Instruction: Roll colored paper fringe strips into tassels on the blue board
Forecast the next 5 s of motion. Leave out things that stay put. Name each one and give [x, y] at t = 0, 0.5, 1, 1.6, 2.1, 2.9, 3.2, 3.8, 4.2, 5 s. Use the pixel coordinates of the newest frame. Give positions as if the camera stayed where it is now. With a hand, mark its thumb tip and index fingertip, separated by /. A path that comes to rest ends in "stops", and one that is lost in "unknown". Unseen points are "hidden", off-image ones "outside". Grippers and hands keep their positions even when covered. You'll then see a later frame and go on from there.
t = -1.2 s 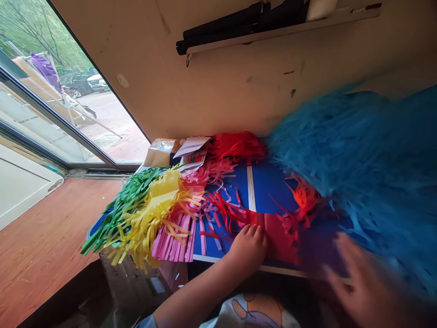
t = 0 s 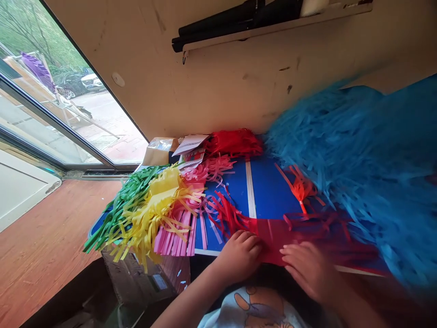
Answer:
red fringed tissue paper sheet: [272, 241] [275, 239] [273, 232] [275, 225] [272, 222] [268, 221] [270, 221] [268, 221] [271, 219] [274, 220]
left hand: [263, 257]/[264, 248] [274, 269]/[269, 250] [264, 228]/[257, 231] [261, 219]/[256, 222] [261, 217]/[252, 217] [253, 213]/[250, 213] [251, 209]/[252, 206] [222, 215]/[210, 202] [296, 257]/[278, 220] [291, 243]/[281, 214]
right hand: [289, 264]/[280, 259] [291, 260]/[281, 258] [287, 231]/[289, 236] [288, 216]/[287, 222] [287, 215]/[287, 218] [283, 213]/[283, 208] [288, 210]/[287, 209] [289, 208]/[286, 208] [287, 208]/[285, 208] [285, 209]/[283, 208]

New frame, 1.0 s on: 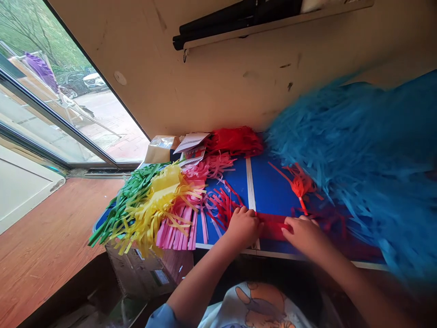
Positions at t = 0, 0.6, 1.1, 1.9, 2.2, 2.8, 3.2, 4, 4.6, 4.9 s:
red fringed tissue paper sheet: [272, 227] [274, 220] [271, 218] [268, 216] [269, 216] [267, 216] [270, 215] [274, 215] [263, 214] [268, 214]
left hand: [263, 223]/[256, 226] [261, 214]/[256, 218] [260, 212]/[252, 212] [252, 208]/[249, 209] [251, 205]/[252, 202] [222, 211]/[210, 198] [295, 251]/[277, 215] [289, 237]/[280, 209] [261, 227]/[259, 207] [263, 231]/[258, 206]
right hand: [286, 226]/[287, 231] [287, 212]/[286, 217] [287, 211]/[287, 213] [283, 209]/[282, 204] [287, 206]/[286, 204] [288, 204]/[286, 203] [286, 204]/[285, 204] [284, 205]/[282, 204] [255, 214]/[256, 197] [254, 244]/[258, 213]

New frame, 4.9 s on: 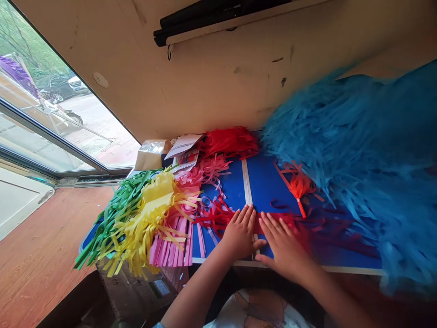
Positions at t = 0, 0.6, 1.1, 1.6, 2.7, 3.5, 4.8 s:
red fringed tissue paper sheet: [268, 221] [275, 224] [272, 223] [268, 223] [273, 233] [272, 228] [273, 228]
left hand: [263, 240]/[257, 212] [268, 241]/[256, 210] [269, 243]/[255, 210] [269, 248]/[255, 210] [271, 244]/[268, 243] [254, 228]/[251, 228] [260, 228]/[258, 229]

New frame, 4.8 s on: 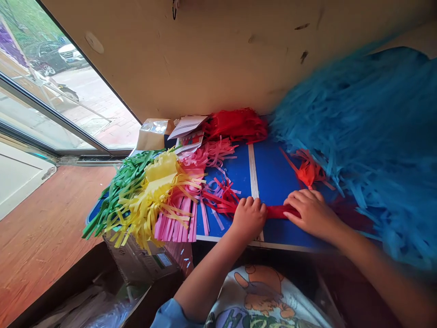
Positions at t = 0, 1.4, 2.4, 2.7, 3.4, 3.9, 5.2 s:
red fringed tissue paper sheet: [276, 211] [275, 212] [273, 210] [276, 210] [267, 209] [276, 211] [275, 239]
left hand: [263, 210]/[261, 212] [258, 208]/[255, 207] [218, 198]/[216, 186] [305, 252]/[291, 212] [270, 240]/[264, 207] [278, 250]/[263, 207] [257, 238]/[254, 238]
right hand: [286, 209]/[286, 208] [292, 207]/[292, 212] [302, 197]/[293, 178] [299, 198]/[294, 175] [263, 242]/[264, 208] [284, 235]/[298, 205] [296, 237]/[295, 243]

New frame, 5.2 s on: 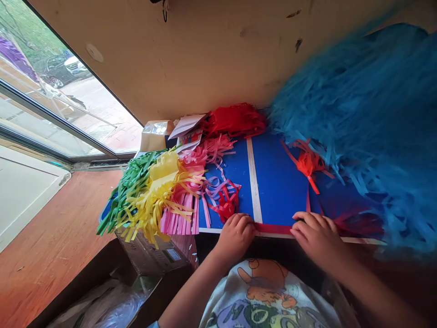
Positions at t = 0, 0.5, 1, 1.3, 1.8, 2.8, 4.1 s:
red fringed tissue paper sheet: [274, 229] [273, 228] [272, 226] [275, 224] [270, 219] [278, 219] [276, 221]
left hand: [256, 229]/[254, 229] [250, 223]/[249, 224] [248, 218]/[249, 215] [247, 218]/[250, 214] [240, 213]/[243, 197] [297, 272]/[287, 229] [267, 232]/[264, 212]
right hand: [295, 227]/[294, 232] [295, 223]/[295, 230] [296, 222]/[295, 220] [310, 215]/[306, 213] [241, 246]/[243, 222] [286, 234]/[291, 209] [289, 225]/[282, 222]

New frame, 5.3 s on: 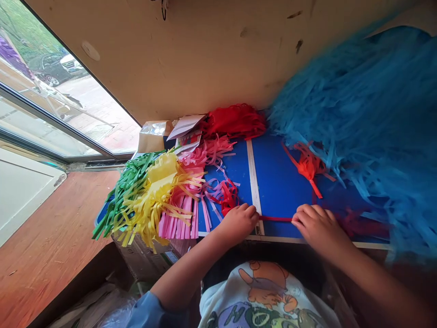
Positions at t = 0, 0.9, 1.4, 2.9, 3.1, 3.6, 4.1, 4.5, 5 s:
left hand: [256, 220]/[255, 219] [248, 218]/[248, 219] [248, 217]/[247, 216] [257, 221]/[256, 224] [254, 219]/[252, 224] [251, 219]/[250, 221] [252, 219]/[251, 216] stops
right hand: [295, 218]/[296, 222] [307, 215]/[307, 222] [304, 215]/[307, 221] [283, 221]/[284, 226] [291, 221]/[293, 227] [296, 219]/[297, 227] [299, 220]/[293, 218] [268, 241]/[260, 219] [243, 253]/[249, 221]

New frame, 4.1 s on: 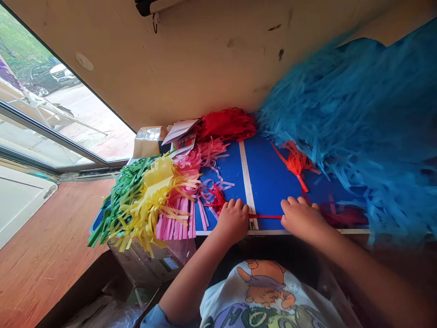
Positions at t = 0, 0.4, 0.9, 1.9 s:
left hand: [246, 215]/[245, 213] [244, 214]/[243, 212] [243, 214]/[244, 211] [258, 213]/[256, 215]
right hand: [289, 213]/[285, 212] [261, 233]/[253, 213] [238, 248]/[243, 217] [273, 214]/[271, 218]

